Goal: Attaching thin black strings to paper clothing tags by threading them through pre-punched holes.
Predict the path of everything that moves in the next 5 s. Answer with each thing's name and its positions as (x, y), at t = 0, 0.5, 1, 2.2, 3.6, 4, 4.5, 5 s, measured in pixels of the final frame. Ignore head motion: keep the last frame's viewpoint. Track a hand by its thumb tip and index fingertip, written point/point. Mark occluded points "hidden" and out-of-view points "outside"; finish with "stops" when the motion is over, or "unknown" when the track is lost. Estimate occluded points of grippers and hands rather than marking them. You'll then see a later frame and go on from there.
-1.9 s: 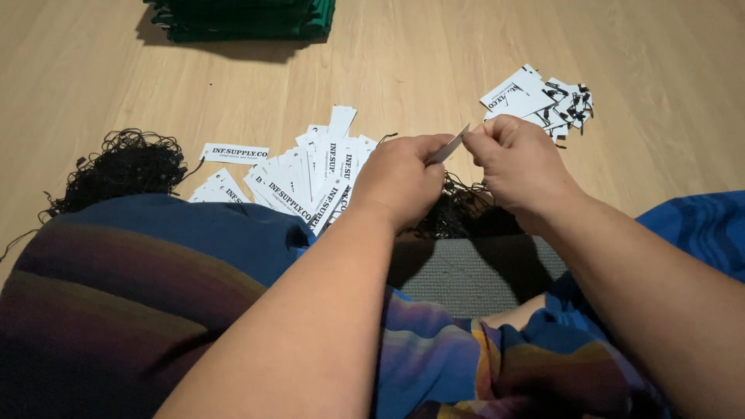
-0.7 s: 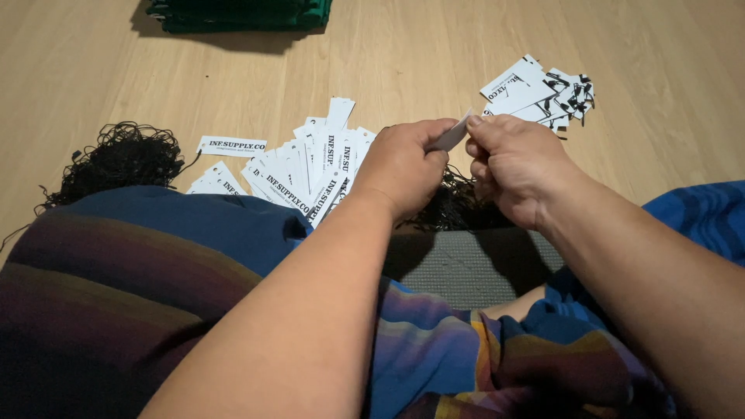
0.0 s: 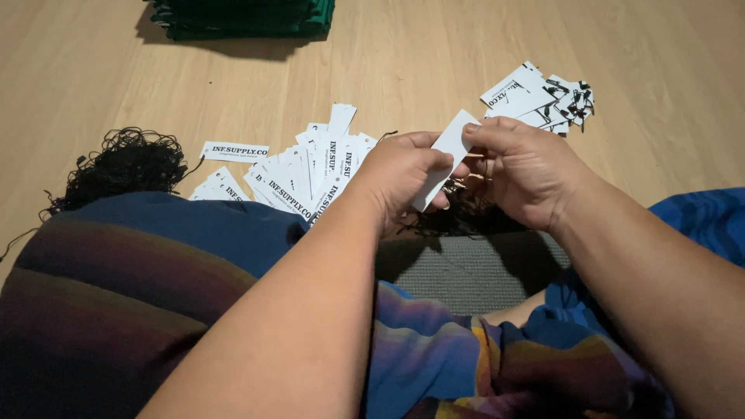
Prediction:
white paper clothing tag: (445, 161) (449, 163) (459, 161) (432, 152) (430, 163) (435, 177) (432, 159) (437, 161)
thin black string: (470, 128) (482, 131) (497, 125) (455, 120) (452, 129) (458, 130) (451, 135) (458, 123)
left hand: (451, 163)/(455, 143) (451, 163)/(458, 145) (467, 148)/(480, 151) (430, 140)/(436, 136) (438, 132)/(441, 131) (456, 142)/(460, 147) (451, 154)/(435, 133) (439, 129)/(454, 129)
right hand: (460, 128)/(468, 134) (482, 125)/(486, 133) (504, 116)/(463, 134) (462, 128)/(467, 128) (456, 144)/(465, 145) (459, 138)/(464, 141) (451, 140)/(460, 143) (461, 122)/(467, 132)

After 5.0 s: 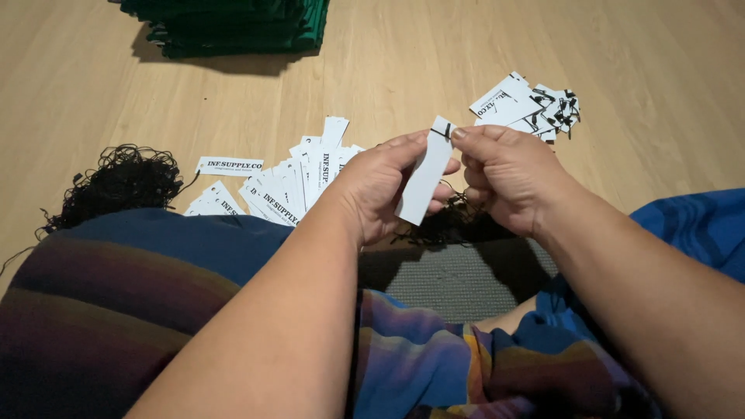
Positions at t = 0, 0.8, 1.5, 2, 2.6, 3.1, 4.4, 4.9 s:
white paper clothing tag: (426, 171) (426, 171) (426, 171) (421, 190) (437, 212) (441, 193) (518, 142) (518, 142)
thin black string: (445, 134) (427, 181) (449, 140) (429, 181) (434, 187) (440, 182) (541, 149) (541, 149)
left hand: (426, 140)/(442, 140) (427, 200)/(429, 210) (441, 154)/(439, 146) (420, 198)/(428, 182) (423, 217)/(427, 209) (446, 181)/(434, 192) (338, 190)/(335, 186) (389, 178)/(407, 169)
right hand: (448, 133)/(454, 142) (442, 183)/(442, 188) (460, 146)/(461, 155) (441, 189)/(439, 193) (439, 200)/(440, 201) (441, 173)/(450, 178) (462, 212)/(465, 217) (463, 209)/(464, 211)

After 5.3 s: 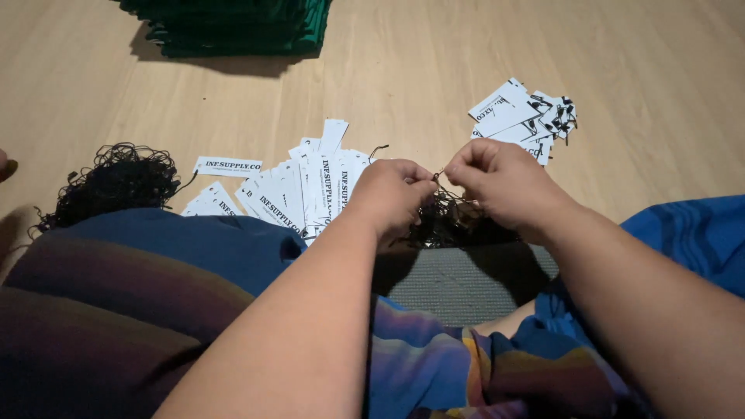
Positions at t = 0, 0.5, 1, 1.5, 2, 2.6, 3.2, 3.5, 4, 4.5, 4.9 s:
white paper clothing tag: hidden hidden hidden hidden (380, 252) (378, 243) (375, 250) (382, 242) (429, 190) (448, 199) (432, 214)
thin black string: (440, 178) (471, 160) (497, 133) (452, 180) (439, 178) (435, 185) (434, 189) (436, 182) (434, 160) (433, 163) (434, 168)
left hand: (427, 191)/(433, 190) (430, 233)/(427, 237) (431, 228)/(423, 237) (451, 197)/(450, 189) (429, 182)/(437, 193) (437, 202)/(437, 183) (427, 208)/(432, 205) (412, 203)/(410, 198) (411, 151)/(390, 138) (419, 184)/(425, 141) (430, 168)/(431, 149)
right hand: (451, 176)/(449, 183) (502, 109)/(507, 109) (513, 109)/(513, 120) (456, 188)/(450, 181) (443, 189)/(447, 189) (446, 190)/(435, 190) (448, 197)/(445, 197) (449, 177)/(450, 177) (441, 166)/(436, 171) stops

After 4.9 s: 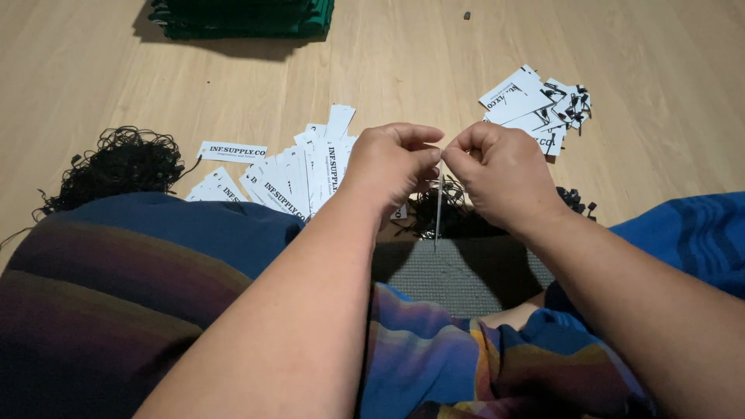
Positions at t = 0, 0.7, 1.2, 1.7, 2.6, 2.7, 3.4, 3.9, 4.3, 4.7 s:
white paper clothing tag: (439, 204) (448, 202) (459, 198) (431, 162) (427, 188) (426, 188) (434, 172) (441, 173) (438, 137) (431, 170)
thin black string: (442, 157) (433, 151) (466, 124) (453, 151) (444, 145) (442, 147) (457, 131) (460, 130) (446, 132) (449, 130)
left hand: (438, 157)/(439, 138) (442, 158)/(431, 144) (488, 145)/(440, 131) (438, 158)/(442, 129) (453, 149)/(449, 143) (452, 149)/(444, 143) (448, 129)/(448, 129) (467, 141)/(455, 129) (444, 146)/(437, 127) (451, 151)/(444, 141)
right hand: (454, 153)/(448, 158) (425, 151)/(431, 134) (448, 150)/(456, 144) (465, 179)/(469, 183) (446, 142)/(438, 144) (441, 146)/(438, 149) (456, 134)/(461, 141) (462, 132)/(469, 145) (449, 127)/(449, 140) (454, 133)/(454, 144)

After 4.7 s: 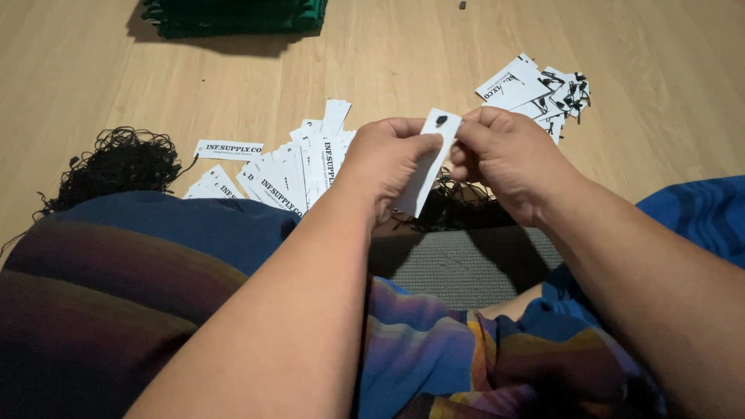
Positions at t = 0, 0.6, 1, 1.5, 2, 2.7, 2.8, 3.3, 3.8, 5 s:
white paper clothing tag: (426, 162) (435, 168) (447, 138) (419, 147) (453, 176) (446, 181) (446, 187) (408, 136) (444, 192) (524, 102)
thin black string: (443, 121) (436, 159) (457, 135) (431, 145) (460, 162) (445, 172) (449, 174) (426, 138) (451, 180) (558, 91)
left hand: (446, 143)/(438, 133) (419, 163)/(426, 158) (440, 140)/(445, 140) (408, 150)/(409, 143) (440, 172)/(449, 165) (427, 175)/(437, 171) (432, 184)/(436, 179) (393, 135)/(400, 129) (452, 184)/(443, 182) (338, 193)/(315, 177)
right hand: (449, 124)/(449, 136) (430, 146)/(433, 153) (450, 149)/(443, 100) (443, 160)/(447, 160) (464, 143)/(460, 139) (448, 155)/(444, 150) (448, 154)/(448, 153) (447, 158)/(444, 159) (447, 167)/(453, 175) (462, 205)/(466, 197)

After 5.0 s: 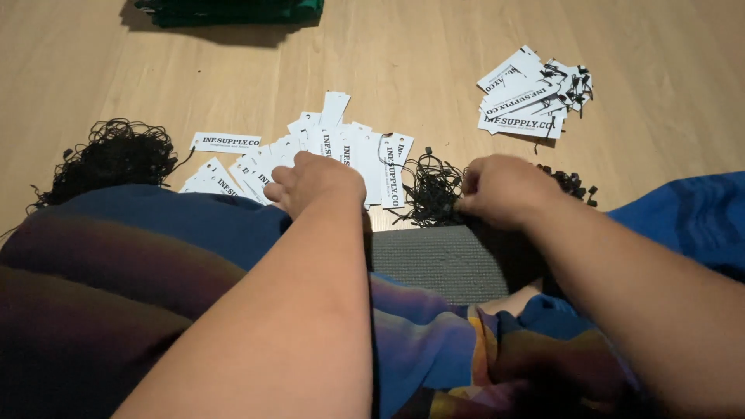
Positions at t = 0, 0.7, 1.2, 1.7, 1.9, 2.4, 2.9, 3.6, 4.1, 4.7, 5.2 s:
white paper clothing tag: hidden hidden (327, 141) (366, 119) (398, 119) (439, 141) (440, 133) (439, 138) (435, 137) (434, 134) (441, 147)
thin black string: (459, 203) (448, 146) (435, 166) (437, 135) (448, 116) (471, 86) (473, 86) (468, 92) (463, 96) (463, 99) (465, 108)
left hand: (337, 189)/(314, 172) (323, 179)/(318, 174) (318, 173)/(328, 170) (358, 147)/(356, 131) (401, 151)/(402, 142) (438, 152)/(437, 153) (440, 154)/(445, 147) (437, 99)/(478, 147) (436, 96)/(474, 143) (441, 93)/(469, 141) (463, 110)/(477, 152)
right hand: (461, 201)/(466, 193) (459, 145)/(452, 153) (439, 165)/(441, 169) (444, 132)/(444, 134) (454, 116)/(454, 121) (477, 90)/(480, 91) (482, 88)/(483, 89) (475, 87)/(474, 103) (473, 94)/(470, 109) (472, 102)/(466, 98) (467, 116)/(457, 102)

